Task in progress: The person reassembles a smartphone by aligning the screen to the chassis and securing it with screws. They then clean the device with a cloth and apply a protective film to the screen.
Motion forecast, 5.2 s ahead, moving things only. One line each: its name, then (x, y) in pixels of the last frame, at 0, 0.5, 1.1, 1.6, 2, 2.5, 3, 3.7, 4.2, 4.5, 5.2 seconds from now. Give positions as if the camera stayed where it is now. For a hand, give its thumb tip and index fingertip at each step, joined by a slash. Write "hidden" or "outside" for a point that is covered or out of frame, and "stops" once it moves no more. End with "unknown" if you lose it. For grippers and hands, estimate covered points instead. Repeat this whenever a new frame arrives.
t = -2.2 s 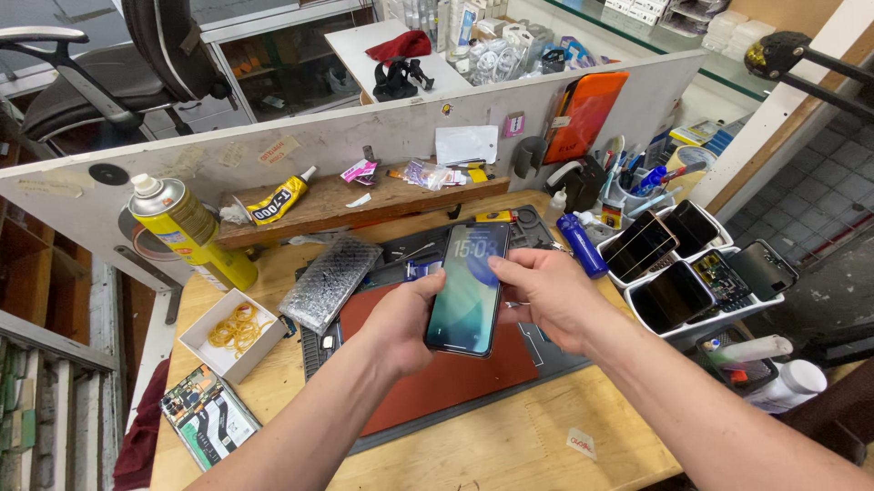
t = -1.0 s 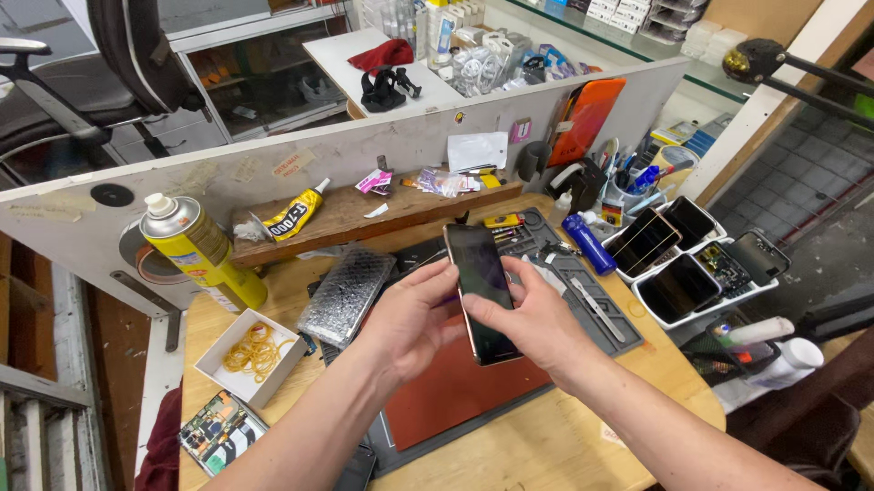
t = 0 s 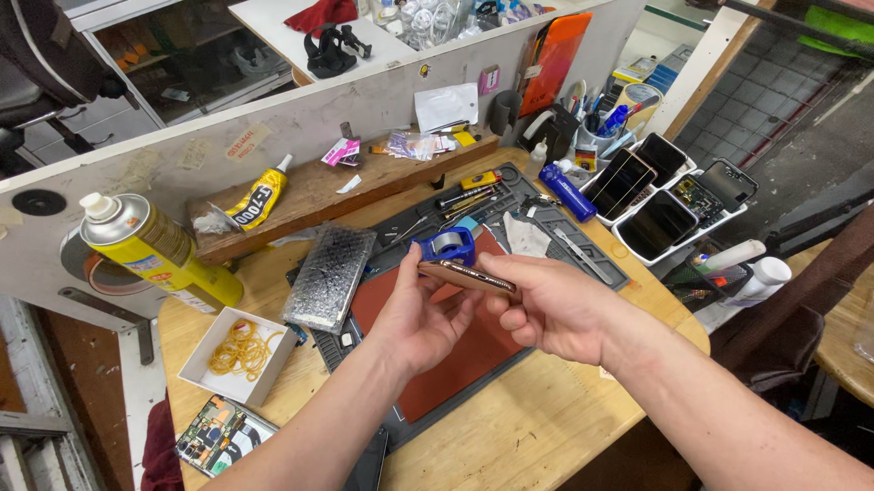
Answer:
left hand: (412, 245)/(457, 266) (419, 248)/(427, 234) (412, 256)/(407, 251) (461, 245)/(464, 250) (463, 245)/(464, 256) (461, 240)/(464, 249) (466, 244)/(467, 258) (461, 240)/(462, 257) (460, 242)/(462, 256) stops
right hand: (490, 254)/(481, 278) (496, 246)/(482, 250) (506, 245)/(505, 251) (475, 261)/(475, 253) (477, 260)/(475, 250) (476, 249)/(467, 252) (482, 255)/(474, 257) (481, 252)/(471, 254) (478, 253)/(468, 257) (478, 251)/(468, 257) (488, 246)/(480, 250)

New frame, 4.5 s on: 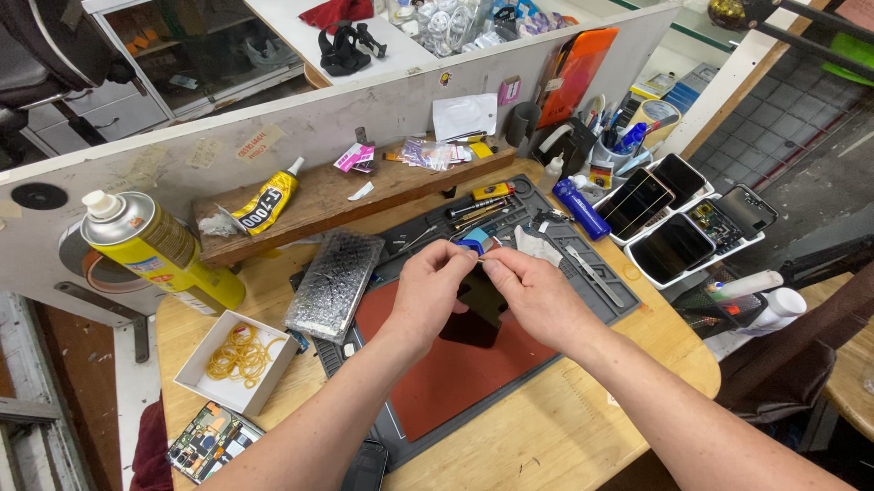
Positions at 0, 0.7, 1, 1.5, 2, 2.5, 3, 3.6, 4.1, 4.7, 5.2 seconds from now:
black-screen smartphone: (474, 306) (474, 302) (474, 302) (475, 299) (471, 297) (464, 321) (456, 324) (446, 314) (480, 324) (469, 314) (470, 317)
blue tape dispenser: (467, 245) (467, 245) (467, 245) (467, 245) (467, 245) (467, 245) (467, 245) (586, 254) (661, 308) (662, 320) (661, 303)
left hand: (471, 253)/(471, 269) (467, 251)/(472, 262) (469, 251)/(473, 263) (468, 250)/(471, 262) (466, 248)/(469, 256) (455, 289)/(456, 290) (445, 285)/(447, 295) (434, 265)/(436, 278) (488, 292)/(475, 299) (474, 271)/(466, 281) (472, 279)/(466, 288)
right hand: (488, 266)/(477, 271) (499, 261)/(489, 264) (505, 261)/(491, 265) (508, 255)/(494, 265) (504, 253)/(490, 266) (489, 280)/(481, 285) (470, 264)/(477, 215) (555, 269)/(589, 239) (633, 318)/(690, 323) (637, 318)/(710, 305) (550, 288)/(558, 284)

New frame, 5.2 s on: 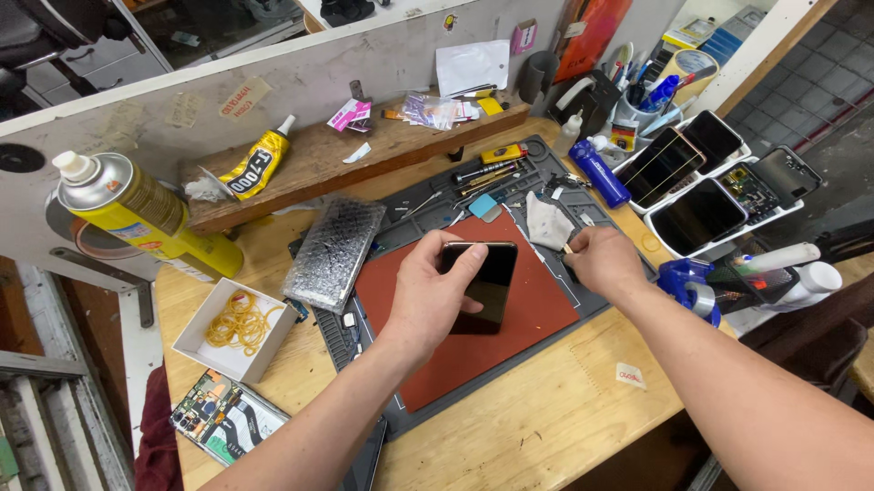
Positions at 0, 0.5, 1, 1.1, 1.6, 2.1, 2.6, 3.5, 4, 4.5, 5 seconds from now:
black-screen smartphone: (478, 288) (488, 288) (469, 287) (462, 287) (453, 282) (450, 283) (454, 282) (432, 293) (444, 293) stops
copper-colored screwdriver: (568, 251) (595, 246) (570, 216) (565, 226) (524, 226) stops
silver precision screwdriver: hidden hidden hidden hidden hidden hidden hidden (519, 164) (475, 186) (474, 190) (490, 185)
left hand: (481, 248)/(474, 257) (497, 246)/(487, 258) (467, 242)/(463, 252) (459, 244)/(456, 254) (435, 229)/(443, 248) (432, 234)/(440, 254) (435, 234)/(443, 253) (412, 232)/(425, 247) (434, 240)/(441, 252) (438, 240)/(445, 253) (440, 247)/(444, 251)
right hand: (565, 257)/(574, 253) (606, 265)/(599, 263) (559, 241)/(560, 238) (553, 241)/(558, 239) (511, 194)/(513, 177) (500, 164)/(495, 155) (467, 173)/(455, 166) (510, 164)/(510, 164) (463, 188)/(468, 184) (463, 189)/(466, 186) (484, 179)/(491, 177)

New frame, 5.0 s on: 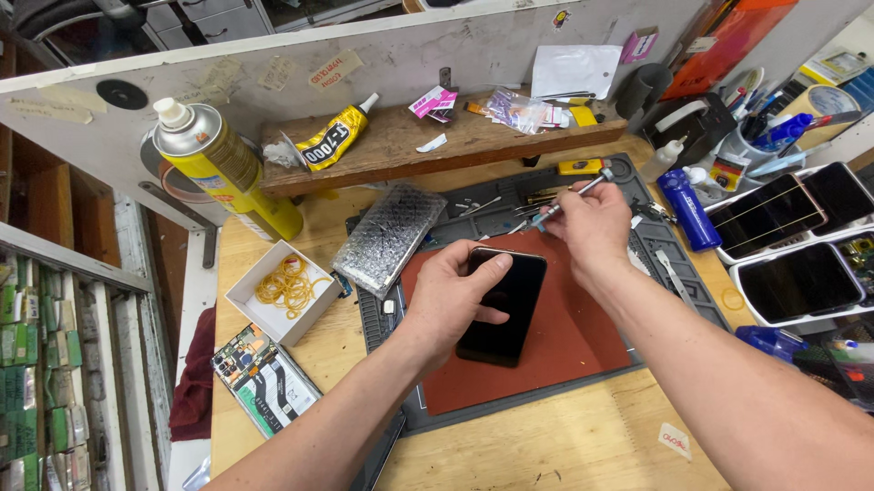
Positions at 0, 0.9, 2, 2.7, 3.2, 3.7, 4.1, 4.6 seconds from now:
silver precision screwdriver: (568, 199) (492, 209) (556, 220) (543, 217) (536, 234) (610, 184) (570, 161) (558, 171)
left hand: (506, 257)/(507, 261) (511, 261)/(509, 264) (531, 259)/(530, 258) (529, 253)/(530, 253) (512, 242)/(514, 236) (503, 244)/(510, 241) (507, 244)/(515, 242) (509, 243)/(518, 243)
right hand: (563, 191)/(571, 191) (498, 219)/(499, 211) (540, 244)/(539, 253) (538, 238)/(541, 235) (534, 249)/(518, 229) (583, 195)/(573, 175) (563, 159)/(621, 87) (545, 175)/(581, 106)

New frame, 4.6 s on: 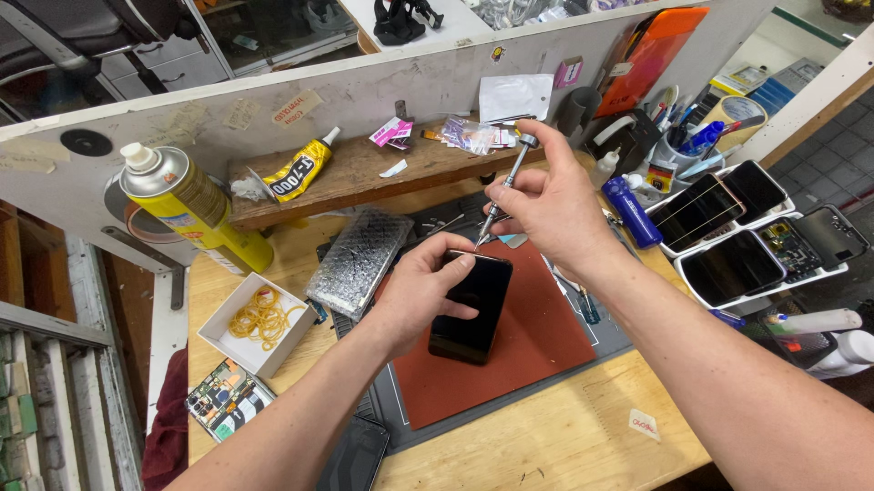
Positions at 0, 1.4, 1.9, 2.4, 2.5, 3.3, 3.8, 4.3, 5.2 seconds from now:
silver precision screwdriver: (505, 187) (495, 184) (493, 183) (496, 185) (496, 185) (503, 186) (501, 189) (511, 185) (444, 217)
left hand: (470, 256)/(478, 256) (469, 258)/(477, 256) (472, 259)/(480, 257) (474, 261)/(480, 259) (475, 261)/(481, 259) (485, 264)/(491, 262) (464, 255)/(479, 253) (460, 251)/(479, 259) (451, 261)/(459, 257)
right hand: (494, 191)/(519, 128) (483, 192)/(493, 121) (480, 190)/(486, 123) (488, 192)/(488, 129) (487, 191)/(489, 128) (488, 192)/(497, 131) (494, 198)/(503, 126) (507, 192)/(526, 118) (448, 240)/(457, 231)

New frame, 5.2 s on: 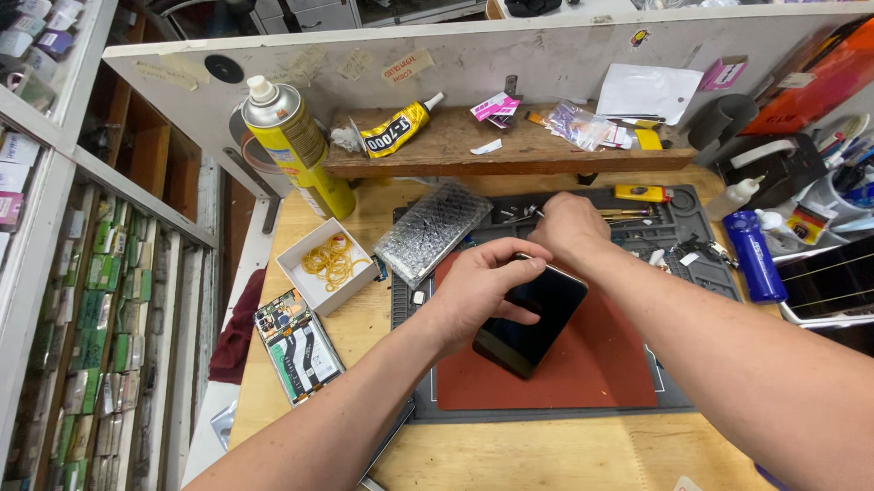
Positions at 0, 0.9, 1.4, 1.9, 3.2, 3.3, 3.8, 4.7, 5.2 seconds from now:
black-screen smartphone: (530, 316) (543, 301) (547, 301) (548, 300) (543, 299) (539, 299) (525, 297) (531, 299) (546, 304)
silver precision screwdriver: (539, 213) (609, 232) (613, 233) (606, 241) (605, 246) (597, 245) (567, 237) (582, 243) (632, 245)
left hand: (540, 263)/(549, 261) (562, 255)/(567, 248) (569, 254)/(572, 248) (570, 255)/(574, 249) (568, 254)/(572, 246) (563, 250)/(564, 244) (535, 244)/(539, 239) (549, 247)/(554, 238) (573, 260)/(582, 248)
right hand: (537, 238)/(549, 231) (585, 241)/(582, 249) (587, 243)/(585, 247) (590, 249)/(608, 255) (585, 254)/(581, 248) (581, 255)/(574, 242) (550, 242)/(547, 230) (569, 251)/(572, 243) (607, 254)/(611, 258)

